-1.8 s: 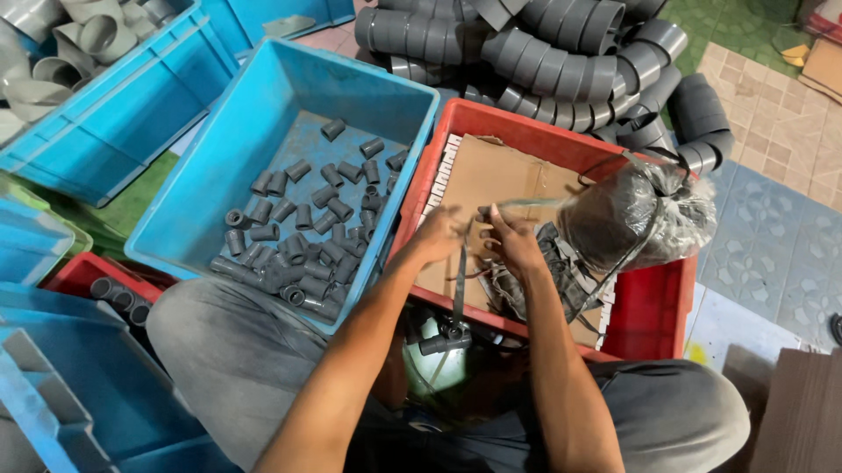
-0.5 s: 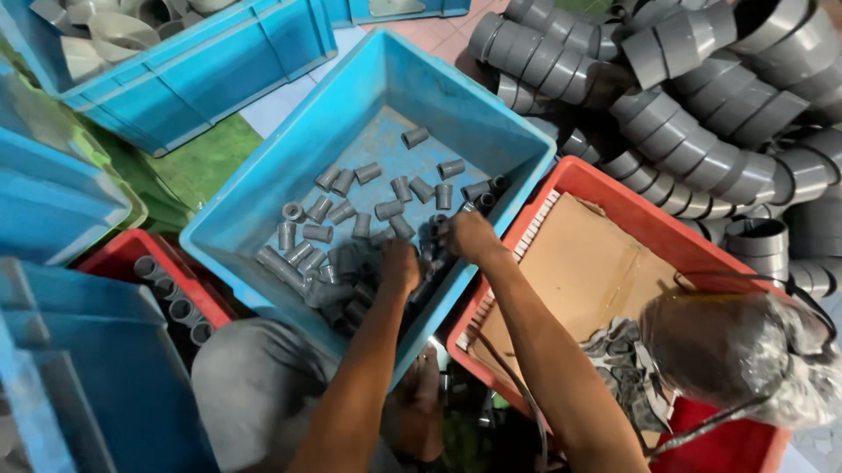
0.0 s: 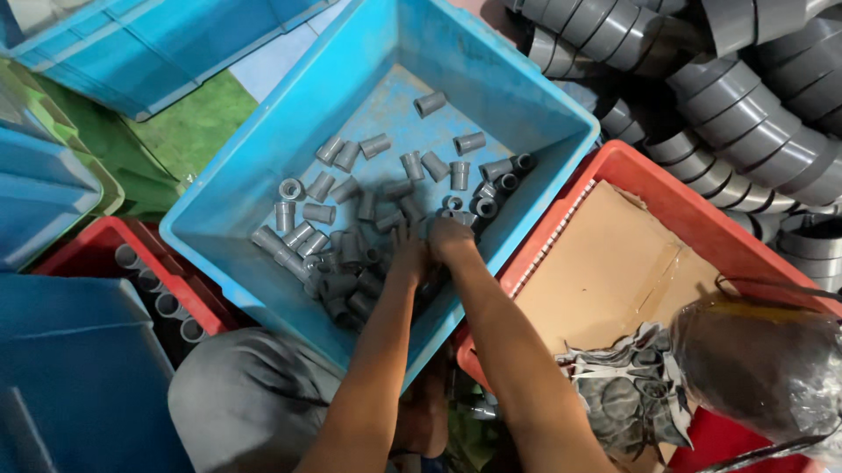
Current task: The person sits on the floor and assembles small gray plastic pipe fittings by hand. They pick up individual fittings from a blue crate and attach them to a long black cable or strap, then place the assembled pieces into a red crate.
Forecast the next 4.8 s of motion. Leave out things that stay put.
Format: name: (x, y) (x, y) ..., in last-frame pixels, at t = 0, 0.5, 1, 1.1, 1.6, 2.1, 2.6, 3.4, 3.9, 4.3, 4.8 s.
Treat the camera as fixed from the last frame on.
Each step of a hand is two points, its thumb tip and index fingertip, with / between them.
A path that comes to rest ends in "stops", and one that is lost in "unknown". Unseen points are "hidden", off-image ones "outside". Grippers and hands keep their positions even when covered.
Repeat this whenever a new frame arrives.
long black strap: (533, 393) (533, 393) (533, 393) (533, 393) (533, 393) (566, 384) (603, 403) (593, 405) (596, 410) (600, 416) (605, 417)
small gray pipe fitting: hidden hidden (499, 227) (521, 254) (531, 309) (525, 307) (544, 316) (542, 317) (553, 330) (571, 339) (582, 345)
left hand: (439, 265)/(431, 248) (437, 261)/(432, 262) (512, 231)/(483, 218) (507, 258)/(500, 213) (523, 317)/(534, 291) (512, 317)/(524, 291) (530, 323)/(541, 305) (520, 331)/(539, 305) (533, 338)/(555, 316) (547, 343)/(569, 318) (540, 327)/(561, 297)
right hand: (435, 257)/(437, 252) (441, 255)/(446, 248) (479, 248)/(500, 205) (506, 270)/(526, 219) (544, 350)/(544, 327) (555, 337)/(551, 328) (578, 358)/(580, 354) (578, 358)/(577, 350) (578, 349)/(571, 328) (559, 361)/(568, 334) (577, 367)/(578, 348)

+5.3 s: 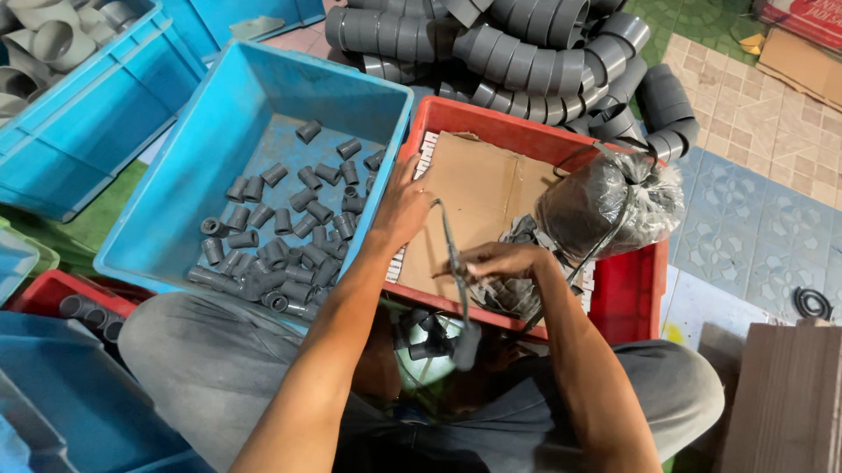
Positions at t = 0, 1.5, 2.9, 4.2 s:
long black strap: (457, 267) (441, 240) (426, 269) (409, 227)
small gray pipe fitting: (467, 346) (443, 349) hidden hidden
left hand: (441, 207)/(435, 204) (445, 214)/(437, 210) (329, 234)/(317, 230) (331, 208)/(325, 217)
right hand: (462, 277)/(446, 271) (438, 264)/(446, 278) (372, 228)/(369, 222) (323, 218)/(344, 219)

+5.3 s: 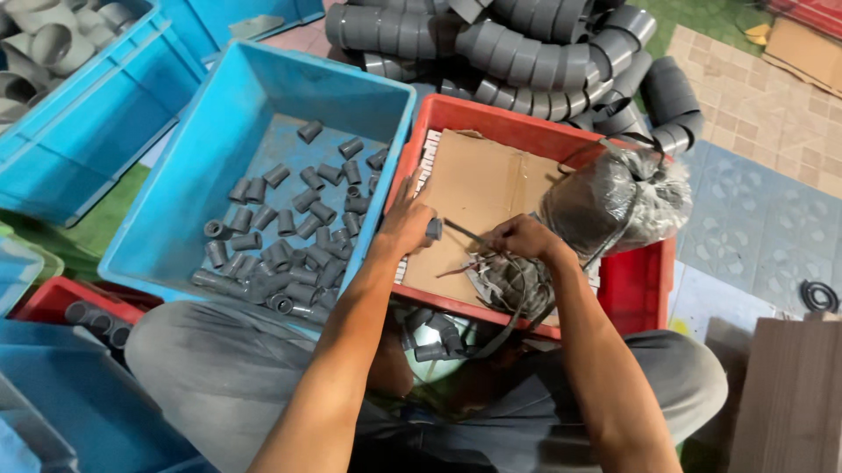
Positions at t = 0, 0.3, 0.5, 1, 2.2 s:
small gray pipe fitting: (433, 229) (429, 236) (429, 236) (438, 241) (454, 238)
right hand: (489, 251)/(486, 251) (495, 258)/(490, 260) (495, 257)/(491, 258) (481, 253)/(477, 248) (471, 253)/(465, 248)

